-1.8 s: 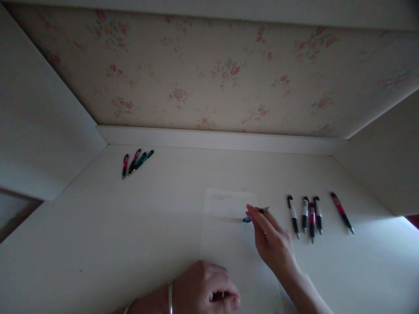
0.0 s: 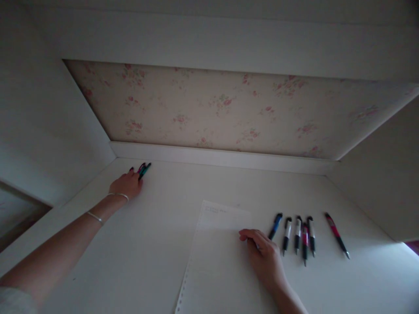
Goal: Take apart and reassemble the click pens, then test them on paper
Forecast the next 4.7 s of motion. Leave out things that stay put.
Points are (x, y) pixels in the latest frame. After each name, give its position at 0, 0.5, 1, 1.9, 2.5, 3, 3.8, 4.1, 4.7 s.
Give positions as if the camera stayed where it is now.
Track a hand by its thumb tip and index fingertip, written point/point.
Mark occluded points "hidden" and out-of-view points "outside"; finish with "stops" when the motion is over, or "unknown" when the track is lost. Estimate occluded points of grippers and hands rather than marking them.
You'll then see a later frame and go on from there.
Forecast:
teal click pen barrel: (145, 170) (169, 192) (216, 233) (215, 249) (213, 247) (202, 242) (205, 258) (206, 257) (203, 264)
right hand: (250, 237)/(240, 236) (250, 236)/(240, 235) (234, 251)/(222, 233) (228, 237)/(222, 241) (235, 234)/(232, 244) (228, 239)/(235, 266) (228, 240)/(242, 263) (227, 245)/(241, 269) (219, 251)/(229, 273)

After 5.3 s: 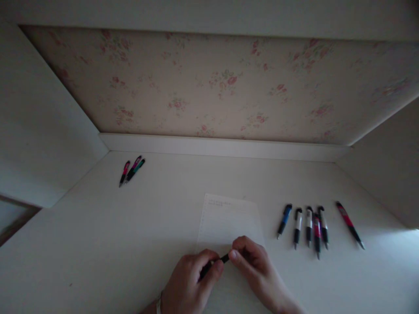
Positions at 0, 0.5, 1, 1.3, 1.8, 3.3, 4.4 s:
teal click pen barrel: (209, 266) (215, 257) (217, 257) (218, 258) (214, 252) (213, 247) (213, 259)
black rubber pen grip: hidden hidden hidden hidden hidden (235, 228) (221, 234)
left hand: (223, 260)/(223, 274) (218, 255)/(219, 261) (213, 250)/(219, 260) (214, 251)/(218, 263) (210, 247)/(216, 256) (208, 248)/(211, 244) (220, 260)/(220, 252)
right hand: (229, 249)/(233, 263) (237, 240)/(234, 239) (237, 240)/(234, 223) (235, 239)/(234, 228) (247, 229)/(245, 220) (232, 243)/(224, 235) (228, 255)/(219, 240)

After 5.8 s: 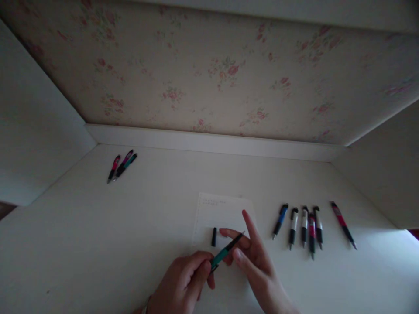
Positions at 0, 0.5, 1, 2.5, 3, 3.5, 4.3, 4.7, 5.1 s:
left hand: (214, 259)/(216, 281) (218, 274)/(218, 264) (210, 267)/(210, 296) (216, 272)/(213, 270) (213, 267)/(214, 259) (207, 257)/(205, 283) (205, 257)/(207, 277) (203, 257)/(207, 272) (203, 259)/(208, 272)
right hand: (238, 247)/(241, 214) (234, 240)/(225, 238) (234, 237)/(226, 243) (234, 236)/(226, 238) (233, 237)/(227, 239) (232, 239)/(225, 242) (232, 241)/(228, 245) (232, 244)/(228, 241) (235, 243)/(231, 216)

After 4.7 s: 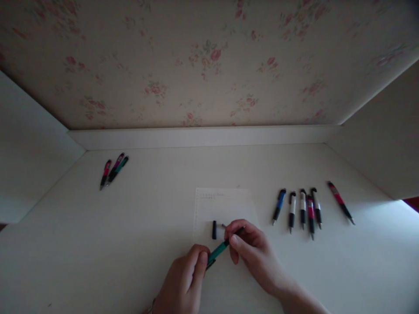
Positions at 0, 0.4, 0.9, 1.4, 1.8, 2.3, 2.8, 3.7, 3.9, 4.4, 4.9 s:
teal click pen barrel: (216, 254) (216, 253) (216, 252) (215, 253) (215, 252) (189, 249) (188, 255) (183, 254) (185, 255) (193, 266) (181, 268)
black tapered pen front section: hidden hidden (236, 230) (250, 214) (253, 211) (240, 219) (235, 220) (245, 218) (237, 219) (240, 224) (240, 224)
thin ink refill: hidden hidden hidden (234, 232) (236, 229) (222, 237) (217, 238) (211, 228) (212, 228) (219, 240) (199, 225)
left hand: (204, 253)/(210, 266) (204, 254)/(211, 266) (203, 251)/(210, 266) (202, 254)/(211, 262) (203, 256)/(210, 262) (196, 245)/(194, 259) (206, 246)/(204, 256) (200, 243)/(202, 259) (201, 244)/(203, 259) (205, 253)/(207, 269) (191, 247)/(187, 269)
right hand: (231, 237)/(227, 233) (234, 235)/(228, 209) (236, 230)/(233, 212) (253, 215)/(250, 205) (254, 210)/(253, 205) (241, 219)/(239, 216) (234, 220)/(233, 219) (239, 220)/(241, 205) (237, 226)/(234, 214) (233, 239)/(223, 221) (229, 243)/(219, 236)

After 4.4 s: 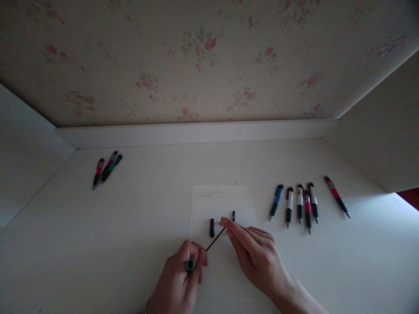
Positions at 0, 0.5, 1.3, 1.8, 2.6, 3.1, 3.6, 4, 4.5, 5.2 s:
teal click pen barrel: (189, 265) (176, 268) (197, 256) (205, 263) (210, 253) (199, 247) (188, 222) (192, 222) (195, 216) (208, 224)
thin ink refill: (216, 238) (195, 223) (202, 224) (202, 224) (202, 224) (202, 224) (202, 224) (202, 224) (202, 224) hidden
left hand: (201, 252)/(203, 268) (187, 246)/(183, 268) (195, 251)/(196, 256) (200, 262)/(204, 261) (199, 259)/(202, 248) (186, 254)/(191, 239) (179, 232)/(181, 221) (190, 234)/(193, 221) (194, 241)/(200, 228) (202, 250)/(211, 237)
right hand: (230, 236)/(220, 219) (225, 240)/(215, 234) (213, 242)/(204, 235) (203, 272)/(198, 268) (218, 253)/(216, 250) (211, 250)/(205, 237) (230, 227)/(223, 213) (223, 227)/(221, 221) (232, 217)/(226, 212) (248, 216)/(247, 223)

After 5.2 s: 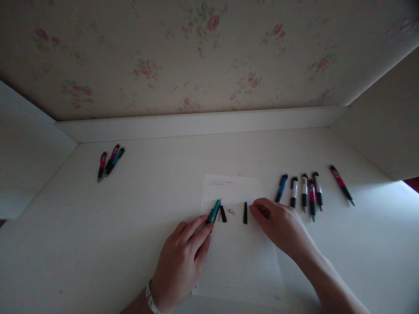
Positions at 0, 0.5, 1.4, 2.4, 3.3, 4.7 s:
teal click pen barrel: (213, 213) (218, 215) (211, 213) (211, 213) (211, 213) (206, 208)
left hand: (208, 237)/(216, 226) (213, 242)/(221, 228) (207, 241)/(208, 249) (209, 239)/(207, 246) (210, 241)/(208, 250) (206, 236)/(209, 220)
right hand: (253, 205)/(252, 211) (241, 208)/(237, 212) (251, 198)/(249, 202) (244, 205)/(241, 209) (237, 210)/(235, 213) (232, 216)/(229, 219)

